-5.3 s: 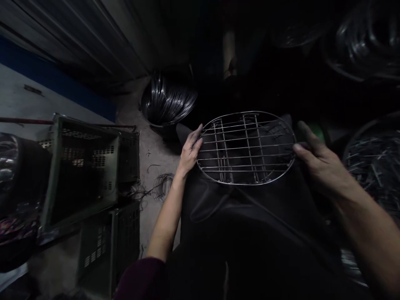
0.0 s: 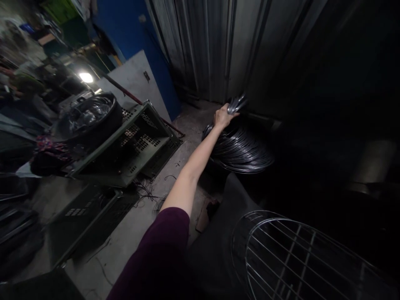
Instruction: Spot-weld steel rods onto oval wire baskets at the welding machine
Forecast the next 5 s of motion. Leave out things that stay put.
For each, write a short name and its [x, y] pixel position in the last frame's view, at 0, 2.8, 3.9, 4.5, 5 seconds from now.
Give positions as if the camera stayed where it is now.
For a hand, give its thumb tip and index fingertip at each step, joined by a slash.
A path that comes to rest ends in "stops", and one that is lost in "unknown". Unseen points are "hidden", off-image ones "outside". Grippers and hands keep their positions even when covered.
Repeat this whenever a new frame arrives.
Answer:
oval wire basket: [309, 267] [324, 287] [320, 284] [315, 279] [325, 287]
oval wire ring: hidden outside outside [331, 297] outside
left hand: [241, 107]/[233, 105] [259, 203]/[265, 202] [254, 216]/[260, 206] [252, 215]/[256, 205] [261, 224]/[270, 211]

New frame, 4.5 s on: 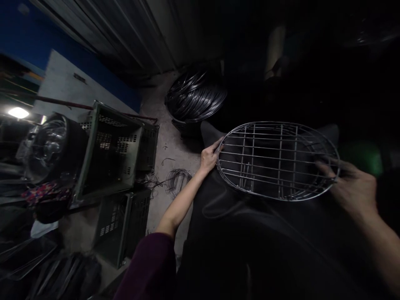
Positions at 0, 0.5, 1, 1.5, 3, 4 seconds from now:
oval wire basket: [277, 162] [278, 160] [278, 163] [277, 154] [252, 137] [250, 142]
left hand: [221, 146]/[222, 138] [222, 145]/[226, 134] [224, 144]/[227, 134] [225, 143]/[225, 135] [254, 155]/[280, 111] [249, 159]/[244, 116]

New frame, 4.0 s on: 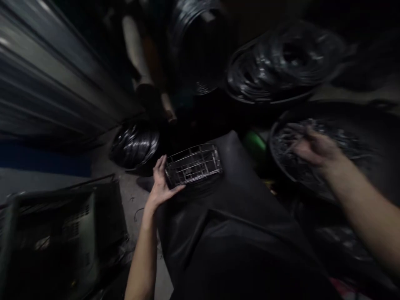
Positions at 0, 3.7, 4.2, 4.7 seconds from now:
short steel rods: [301, 138] hidden [305, 144] [252, 170]
right hand: [311, 123]/[284, 128] [294, 139]/[296, 136] [296, 139]/[303, 139] [238, 177]/[241, 174]

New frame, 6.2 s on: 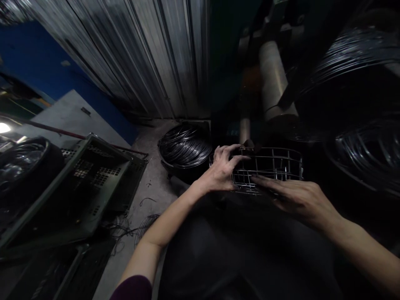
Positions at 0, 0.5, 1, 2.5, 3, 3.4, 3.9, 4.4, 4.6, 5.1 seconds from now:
oval wire basket: [261, 170] [262, 168] [264, 171] [249, 156] [250, 151] [247, 155] [251, 174] [252, 173] [253, 173] [257, 173]
short steel rods: hidden hidden hidden hidden hidden hidden [278, 202] [277, 203] [275, 202] [270, 203]
left hand: [247, 191]/[248, 159] [245, 186]/[250, 156] [245, 185]/[248, 154] [242, 159]/[242, 130] [222, 173]/[210, 137] [222, 172]/[206, 135] [221, 191]/[206, 151] stops
right hand: [267, 188]/[254, 179] [267, 184]/[255, 176] [264, 180]/[251, 173] [264, 146]/[268, 146] unknown

